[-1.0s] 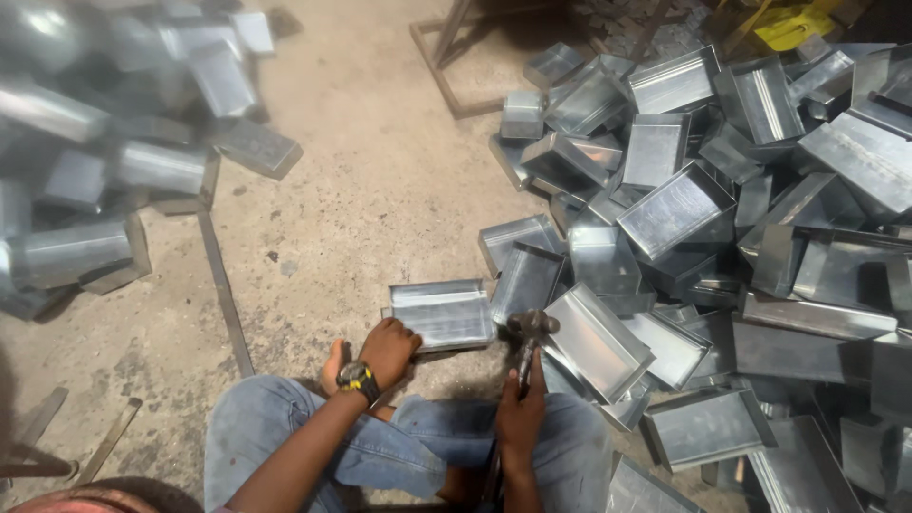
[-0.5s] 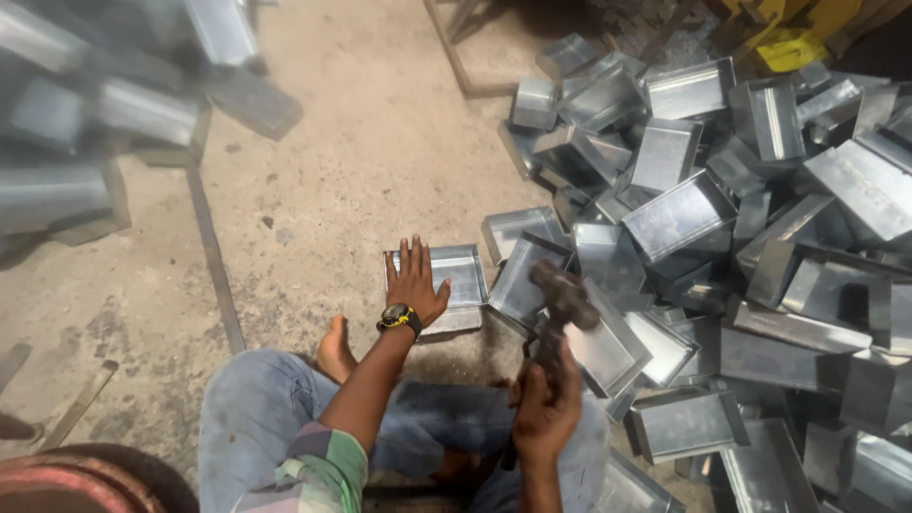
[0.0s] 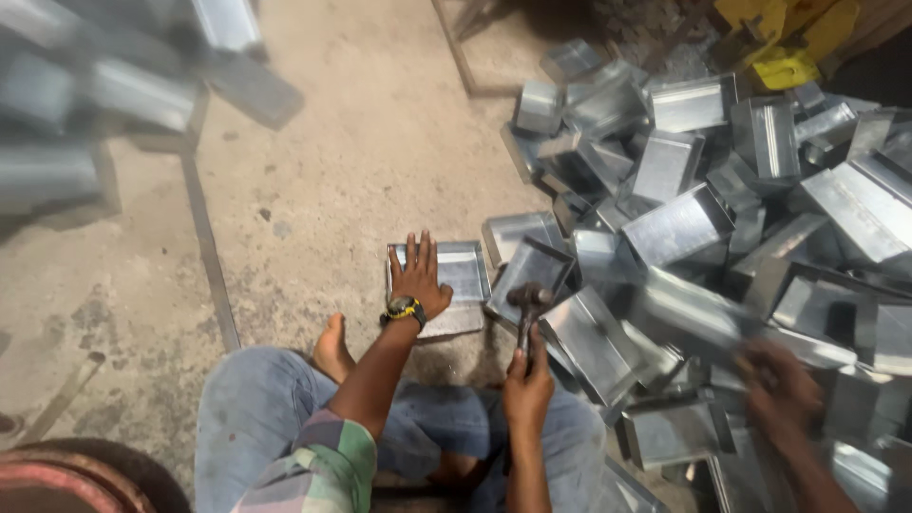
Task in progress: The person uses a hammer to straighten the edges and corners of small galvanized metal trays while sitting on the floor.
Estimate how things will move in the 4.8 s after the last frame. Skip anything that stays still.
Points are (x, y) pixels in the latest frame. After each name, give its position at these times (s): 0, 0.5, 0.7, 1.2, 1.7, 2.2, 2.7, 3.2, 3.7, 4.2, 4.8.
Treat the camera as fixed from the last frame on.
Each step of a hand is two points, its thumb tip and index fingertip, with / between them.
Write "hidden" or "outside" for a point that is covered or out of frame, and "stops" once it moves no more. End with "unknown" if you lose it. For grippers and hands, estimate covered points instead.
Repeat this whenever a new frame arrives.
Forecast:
ball-peen hammer: (526, 322) (522, 302) (507, 316) (561, 326) (687, 348) (507, 315) (535, 305) (536, 323) (588, 311) (534, 327) (546, 331)
small galvanized metal tray: (437, 282) (433, 310) (441, 313) (438, 316) (433, 296) (432, 285) (439, 308) (440, 301) (431, 298) stops
left hand: (445, 290)/(429, 242) (437, 330)/(425, 272) (442, 328)/(433, 272) (441, 325)/(444, 288) (456, 295)/(438, 249) (458, 294)/(443, 242) (452, 331)/(452, 272) (437, 273)/(441, 272) (444, 307)/(441, 284) (439, 304)/(439, 286) (400, 302)/(382, 268)
right hand: (518, 354)/(535, 327) (513, 339)/(516, 319) (512, 340)/(517, 310) (550, 361)/(573, 331) (638, 388)/(694, 372) (510, 341)/(524, 314) (519, 339)/(535, 317) (529, 347)/(549, 320) (555, 344)/(583, 330) (523, 357)/(538, 325) (532, 367)/(555, 334)

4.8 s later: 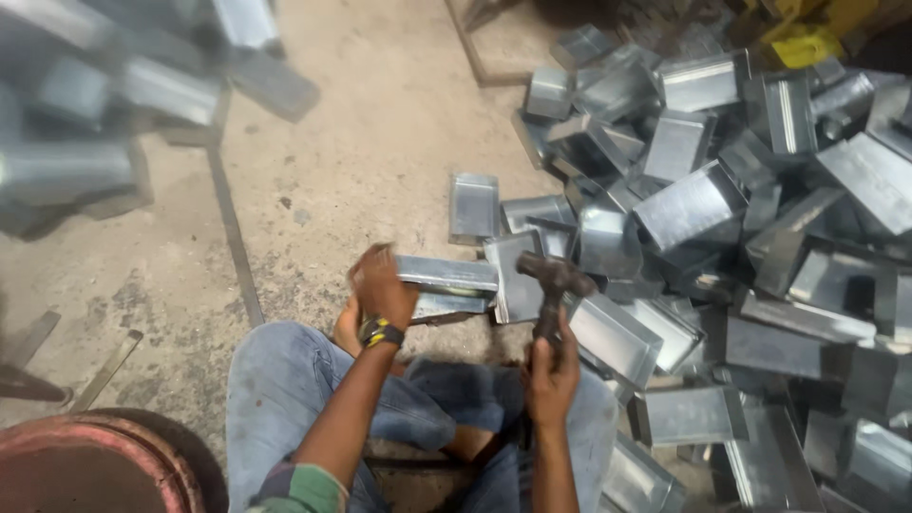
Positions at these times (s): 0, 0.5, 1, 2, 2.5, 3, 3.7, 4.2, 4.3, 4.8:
ball-peen hammer: (550, 306) (493, 292) (510, 307) (567, 298) (500, 288) (491, 295) (508, 295) (532, 321) (465, 294) (447, 288)
left hand: (411, 284)/(393, 251) (431, 289)/(424, 275) (430, 276)/(425, 254) (420, 273)/(426, 259) (442, 276)/(442, 265) (444, 281)/(441, 265) (444, 274)/(444, 260) (399, 298)/(389, 270) (405, 298)/(397, 274) (406, 291)/(404, 283)
right hand: (537, 341)/(560, 309) (475, 327)/(487, 312) (495, 334)/(521, 303) (558, 336)/(584, 302) (511, 319)/(524, 288) (494, 331)/(507, 299) (499, 323)/(521, 290) (499, 338)/(515, 327) (458, 330)/(469, 306) (447, 331)/(461, 292)

